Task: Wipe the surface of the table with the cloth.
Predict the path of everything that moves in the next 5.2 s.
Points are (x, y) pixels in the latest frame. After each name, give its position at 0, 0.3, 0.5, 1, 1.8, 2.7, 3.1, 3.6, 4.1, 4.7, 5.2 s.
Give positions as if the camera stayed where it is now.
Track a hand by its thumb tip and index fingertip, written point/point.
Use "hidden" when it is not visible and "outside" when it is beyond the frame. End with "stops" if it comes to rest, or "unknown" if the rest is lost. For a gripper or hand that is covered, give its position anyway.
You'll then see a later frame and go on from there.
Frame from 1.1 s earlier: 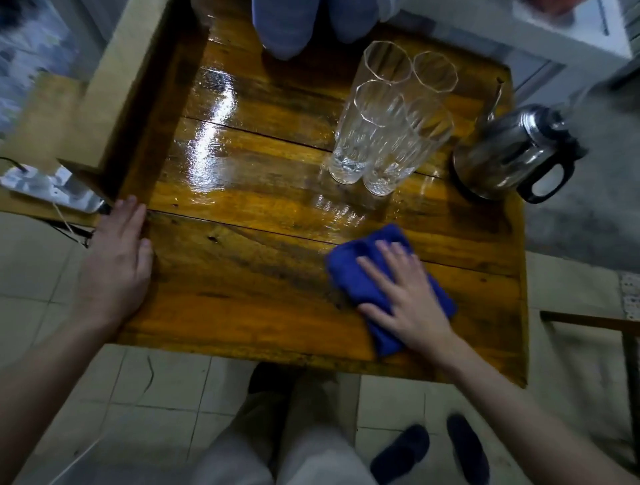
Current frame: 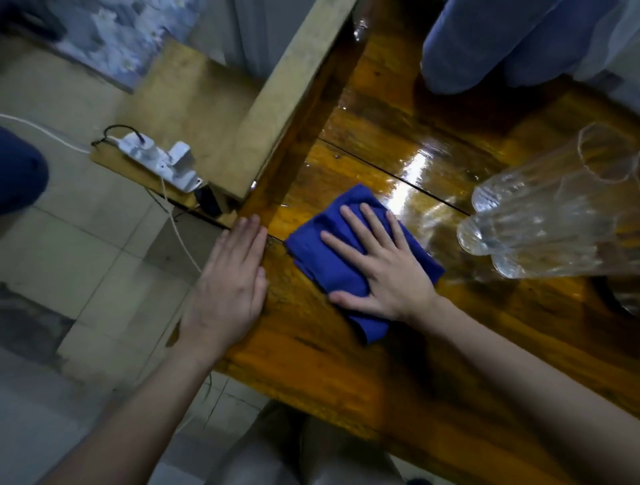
blue cloth: (362, 260) (343, 195) (347, 146) (352, 127) (379, 223) (407, 192) (391, 136) (326, 240) (494, 381) (554, 345) (415, 368)
left hand: (261, 265)/(260, 227) (263, 265)/(263, 226) (264, 265)/(263, 226) (264, 266)/(263, 227) (264, 266)/(265, 227) (263, 266)/(262, 227) (265, 264)/(262, 227) (264, 266)/(263, 229) (266, 272)/(264, 234) (330, 319)/(325, 275) (325, 314)/(324, 274)
right hand: (329, 287)/(329, 224) (301, 205)/(325, 154) (302, 143)/(337, 105) (311, 129)/(339, 96) (374, 269)/(375, 225) (363, 184)/(391, 147) (367, 126)/(367, 100) (291, 256)/(294, 216) (451, 369)/(467, 331) (527, 319)/(555, 295) (369, 355)/(392, 315)

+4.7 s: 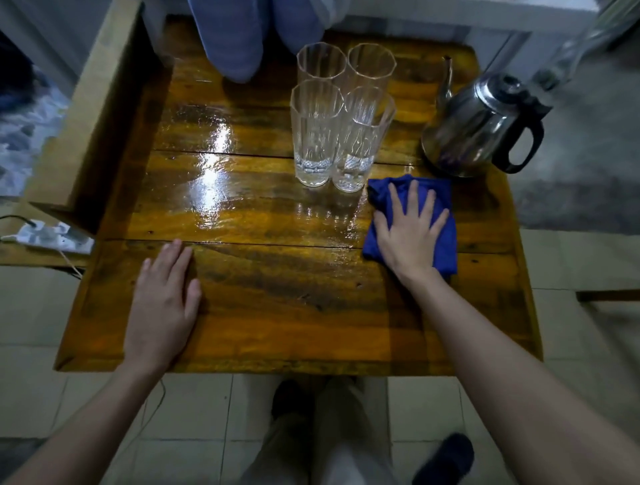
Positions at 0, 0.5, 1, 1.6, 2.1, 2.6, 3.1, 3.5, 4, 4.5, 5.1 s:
blue cloth: (411, 225) (294, 291) (231, 205) (196, 135) (222, 212) (197, 269) (164, 185) (163, 164) (165, 242) (228, 292) (417, 295)
left hand: (197, 280)/(186, 249) (193, 278)/(184, 248) (187, 277)/(173, 244) (187, 276)/(149, 247) (183, 274)/(148, 248) (119, 288)/(107, 259) (112, 285)/(105, 257) (113, 285)/(103, 257) (112, 288)/(108, 262) (114, 288)/(111, 262) (321, 290)/(315, 256)
right hand: (378, 214)/(395, 187) (248, 297)/(257, 257) (194, 212)/(201, 178) (158, 140)/(166, 112) (189, 232)/(188, 198) (158, 297)/(156, 255) (117, 200)/(128, 165) (125, 178)/(128, 153) (126, 261)/(125, 227) (198, 312)/(193, 273) (387, 293)/(396, 257)

